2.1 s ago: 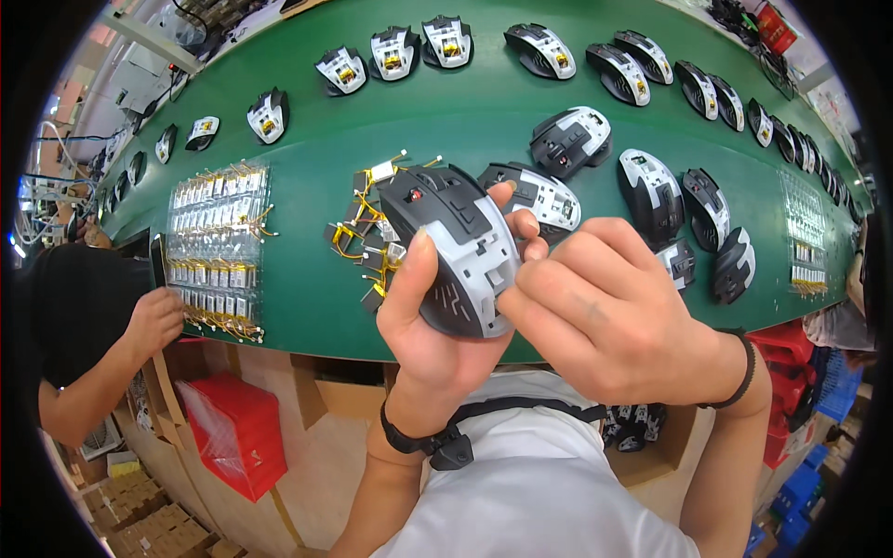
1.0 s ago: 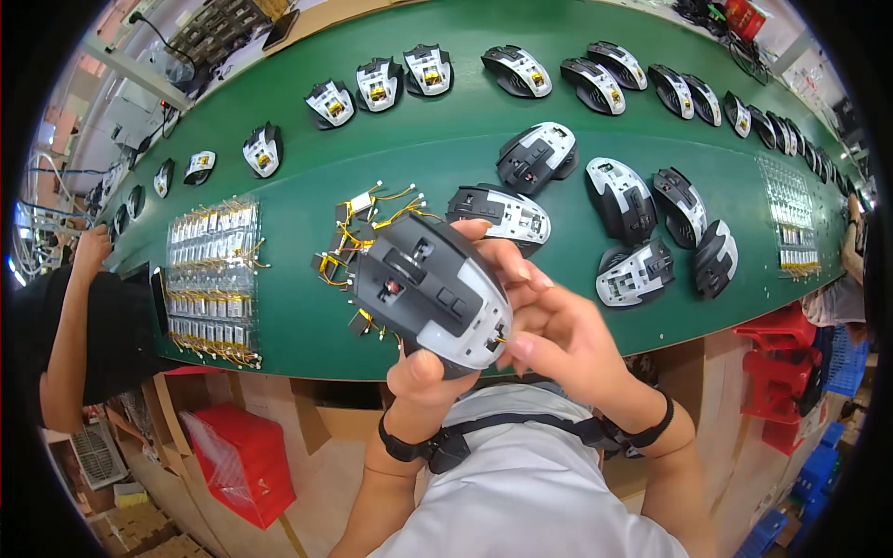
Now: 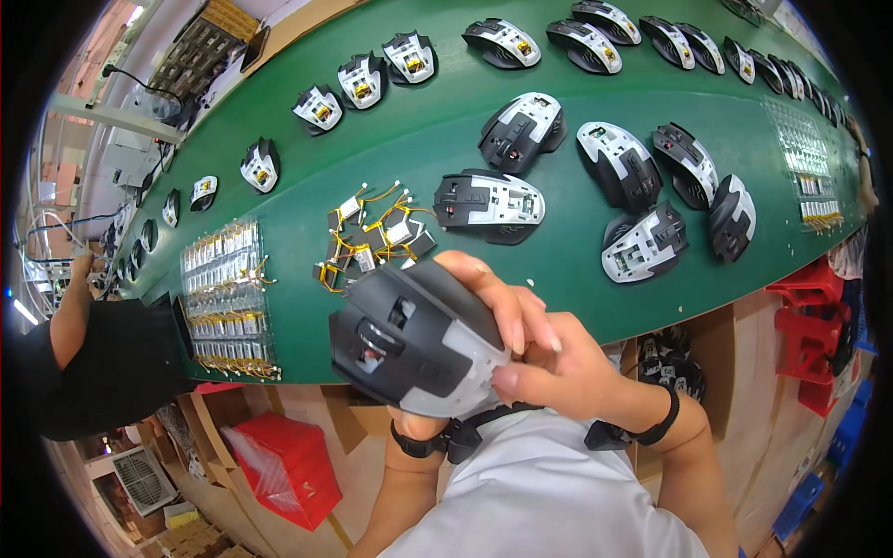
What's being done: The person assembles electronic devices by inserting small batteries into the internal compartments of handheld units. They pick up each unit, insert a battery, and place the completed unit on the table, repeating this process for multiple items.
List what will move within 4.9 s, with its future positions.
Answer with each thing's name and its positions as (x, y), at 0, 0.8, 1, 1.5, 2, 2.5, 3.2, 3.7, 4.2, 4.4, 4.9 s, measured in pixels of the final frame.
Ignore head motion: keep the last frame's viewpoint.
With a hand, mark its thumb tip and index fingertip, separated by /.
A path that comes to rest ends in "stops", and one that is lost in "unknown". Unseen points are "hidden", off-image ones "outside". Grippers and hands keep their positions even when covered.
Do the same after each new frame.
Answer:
black and silver computer mouse: (419, 339) (424, 330) (420, 312) (417, 294) (435, 296) (433, 292) (434, 290) (463, 298) (454, 288) (436, 282) (410, 288)
small wired battery with yellow tape: hidden hidden hidden (540, 321) (554, 299) (503, 343) (490, 324) (506, 340) (497, 329) (489, 312) (473, 306)
left hand: (406, 443)/(478, 260) (412, 444)/(470, 251) (398, 415)/(463, 239) (384, 332)/(442, 223) (404, 339)/(462, 226) (386, 313)/(473, 235) (375, 307)/(471, 240) (419, 316)/(504, 253) (395, 299)/(510, 249) (384, 311)/(479, 228) (367, 326)/(439, 224)
right hand: (495, 380)/(489, 372) (500, 379)/(485, 355) (530, 362)/(519, 326) (527, 343)/(527, 305) (552, 307)/(553, 266) (501, 357)/(495, 319) (505, 349)/(506, 327) (520, 350)/(521, 328) (528, 341)/(527, 326) (513, 325)/(516, 315) (493, 338)/(487, 318)

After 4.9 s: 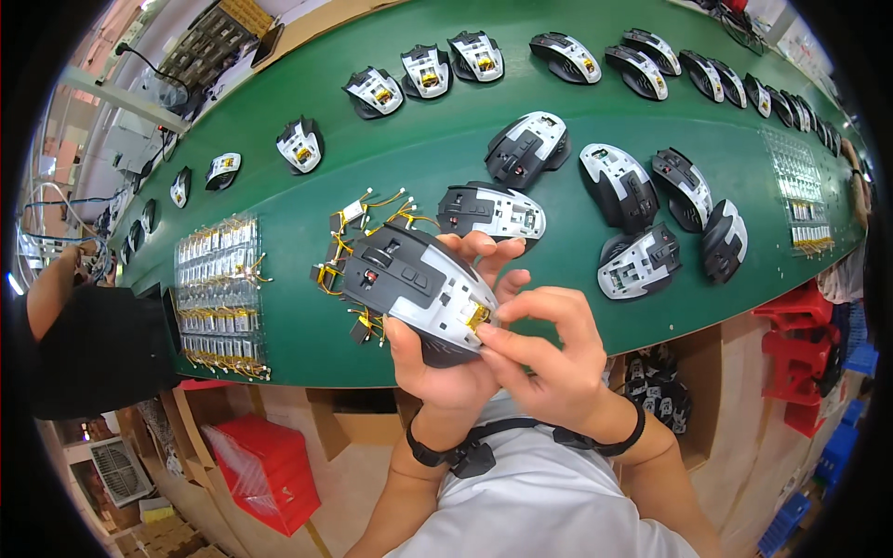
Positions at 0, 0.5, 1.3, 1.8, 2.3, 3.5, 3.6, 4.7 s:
black and silver computer mouse: (420, 293) (437, 285) (400, 242) (284, 150) (321, 128) stops
black and silver computer mouse: (493, 215) (493, 215) (493, 215) (493, 215) (496, 220) (511, 227) (516, 233) (363, 369)
small wired battery with yellow tape: (476, 315) (485, 316) (454, 259) (297, 159) (322, 139) stops
left hand: (374, 328)/(448, 234) (382, 299)/(478, 241) (341, 227)/(427, 191) (270, 146)/(270, 159) (459, 232)/(459, 162) (498, 346)/(487, 298) (500, 344)/(484, 287) (375, 394)/(361, 325)
right hand: (492, 348)/(490, 327) (513, 346)/(500, 331) (536, 345)/(516, 305) (558, 349)/(550, 345) (550, 343)/(552, 342) (518, 261)/(536, 207) (523, 264)/(542, 211) (357, 232)/(363, 222)

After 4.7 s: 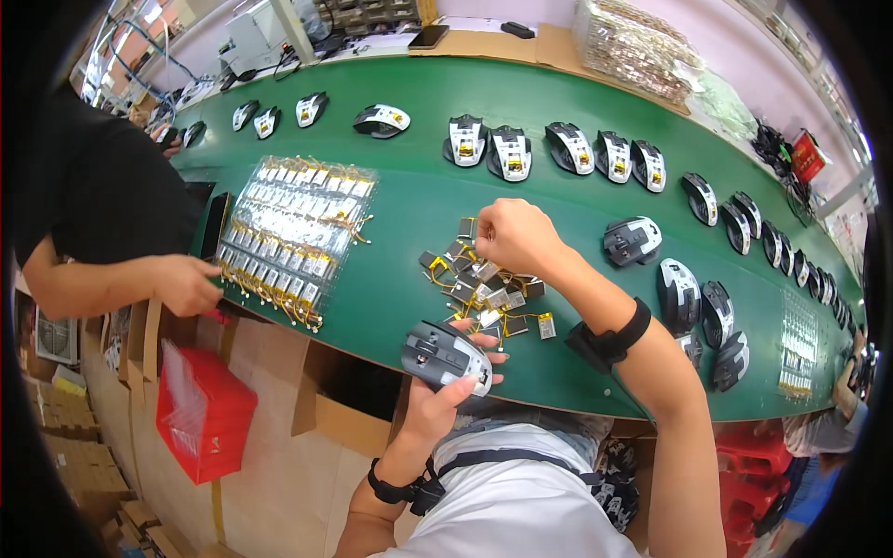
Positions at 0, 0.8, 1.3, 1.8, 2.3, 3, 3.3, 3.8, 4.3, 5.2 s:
black and silver computer mouse: (446, 359) (499, 316) (524, 328) (533, 334) (535, 335) (558, 341) (553, 348) (558, 363) (564, 347) (551, 329)
small wired battery with yellow tape: hidden (586, 306) hidden hidden hidden hidden (613, 392) hidden hidden (596, 369)
left hand: (472, 381)/(466, 320) (517, 337)/(532, 268) (486, 291)/(551, 264) (503, 289)/(561, 275) (507, 290)/(563, 278) (525, 300)/(580, 286) (514, 368)/(547, 262) (545, 368)/(553, 274) (549, 356)/(559, 266) (515, 299)/(571, 268)
right hand: (485, 243)/(490, 237) (578, 338)/(580, 325) (581, 380)/(589, 367) (588, 389)/(591, 370) (594, 390)/(597, 368) (593, 400)/(588, 382) (595, 389)/(592, 381) (570, 399)/(579, 403) (574, 386)/(570, 391) (591, 369)/(604, 351)

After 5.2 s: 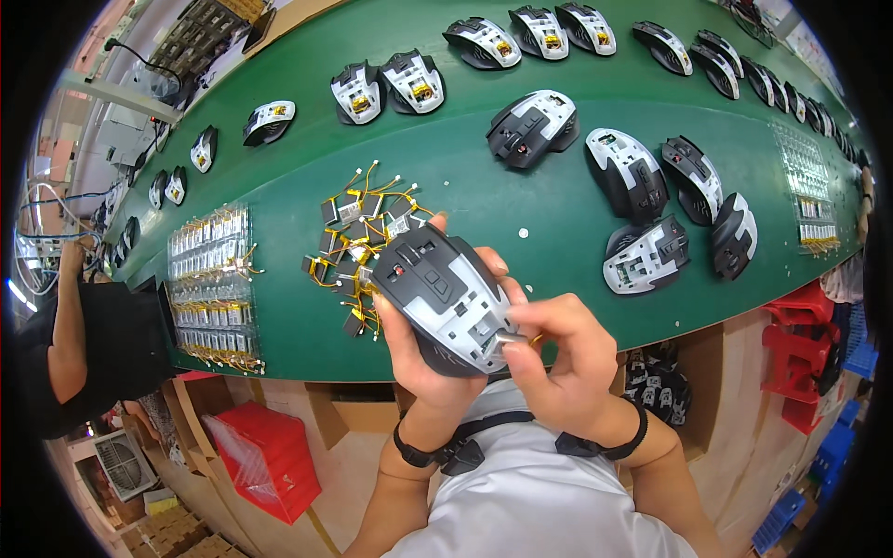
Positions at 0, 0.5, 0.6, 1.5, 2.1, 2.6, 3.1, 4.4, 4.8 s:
black and silver computer mouse: (444, 299) (424, 319) (432, 317) (463, 312) (469, 309) (419, 297) (430, 287) (390, 263) (421, 277)
small wired battery with yellow tape: (511, 339) (493, 366) (499, 361) (500, 368) (497, 351) (468, 311) (477, 314) (432, 293) (468, 309)
left hand: (360, 299)/(436, 215) (337, 333)/(400, 234) (347, 326)/(414, 230) (394, 287)/(472, 238) (403, 267)/(496, 237) (342, 303)/(405, 230) (354, 282)/(425, 222) (350, 262)/(402, 205) (398, 278)/(433, 229)
right hand: (506, 339)/(512, 312) (496, 382)/(506, 349) (498, 383)/(506, 351) (530, 381)/(520, 363) (549, 373)/(537, 355) (487, 355)/(478, 326) (512, 345)/(487, 321) (473, 338)/(447, 310) (506, 341)/(482, 329)

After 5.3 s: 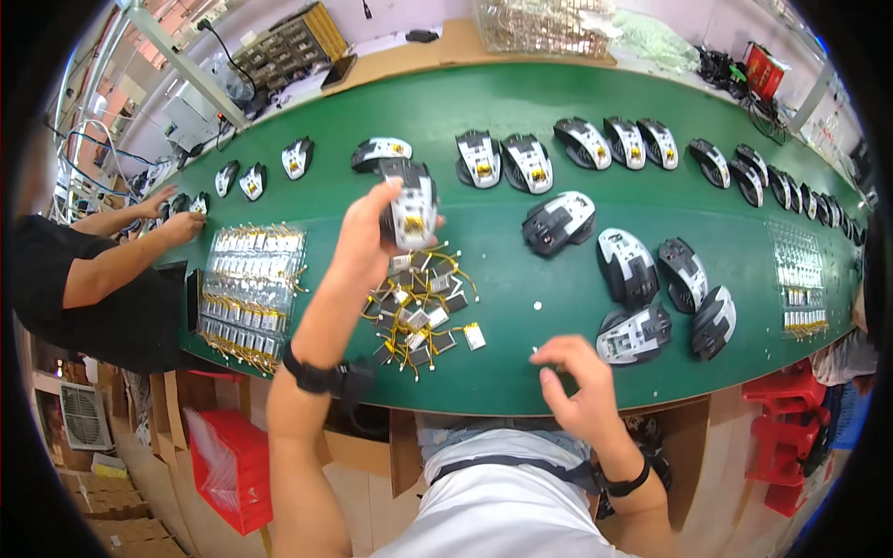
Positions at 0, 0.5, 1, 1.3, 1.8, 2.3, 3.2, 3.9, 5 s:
black and silver computer mouse: (409, 204) (436, 159) (458, 156) stops
black and silver computer mouse: (558, 223) (558, 223) (568, 215) (537, 329) (450, 382) (423, 406) (507, 376) (457, 385) (443, 385)
small wired battery with yellow tape: (412, 222) (436, 170) (457, 168) stops
left hand: (394, 181)/(420, 184) (428, 152)/(395, 165) (577, 244)/(546, 197) (509, 345)/(551, 298) (485, 432)/(480, 363) (454, 458)/(452, 359) (526, 452)/(544, 333) (445, 475)/(449, 330) (405, 472)/(434, 333)
right hand: (547, 376)/(542, 362) (532, 387)/(530, 382) (536, 390)/(533, 384) (567, 368)/(581, 324) (461, 397)/(461, 339) (480, 290)/(476, 287) (553, 326)/(556, 316) (492, 392)/(511, 394) (485, 400)/(505, 405)

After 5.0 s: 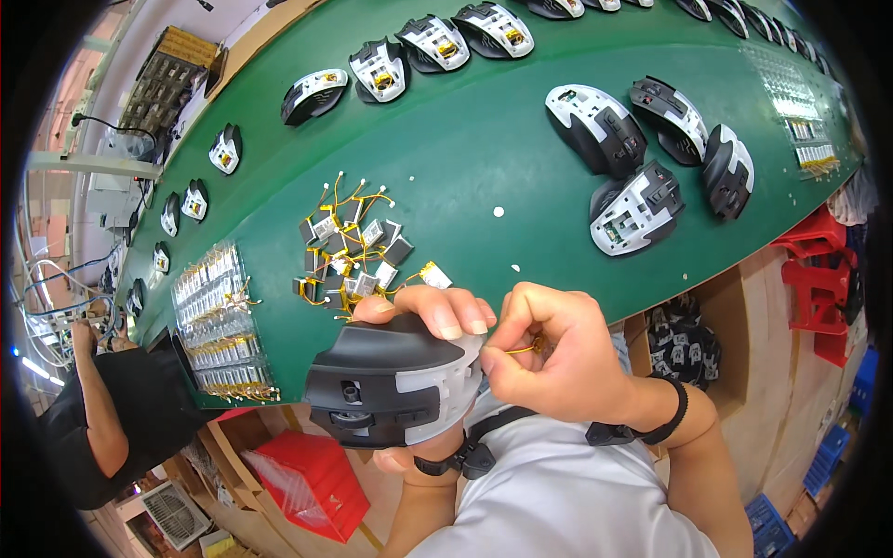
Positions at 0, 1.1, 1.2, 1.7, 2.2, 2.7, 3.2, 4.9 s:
black and silver computer mouse: (395, 384) (407, 384) (412, 383) (402, 381) (417, 396) (376, 324) (400, 302) (395, 304)
small wired battery with yellow tape: (540, 343) (541, 348) (542, 346) (532, 352) (537, 324) (541, 296) (470, 320) (455, 313)
left hand: (405, 495)/(366, 310) (422, 488)/(395, 318) (426, 483)/(399, 314) (403, 495)/(388, 316) (440, 500)/(419, 324) (323, 375)/(374, 252) (337, 316)/(418, 232) (324, 318)/(411, 242)
right hand: (481, 359)/(509, 355) (488, 362)/(513, 355) (489, 358)/(513, 352) (481, 364)/(492, 334) (488, 371)/(494, 344) (528, 324)/(519, 288) (477, 331)/(468, 287) (499, 338)/(471, 326)

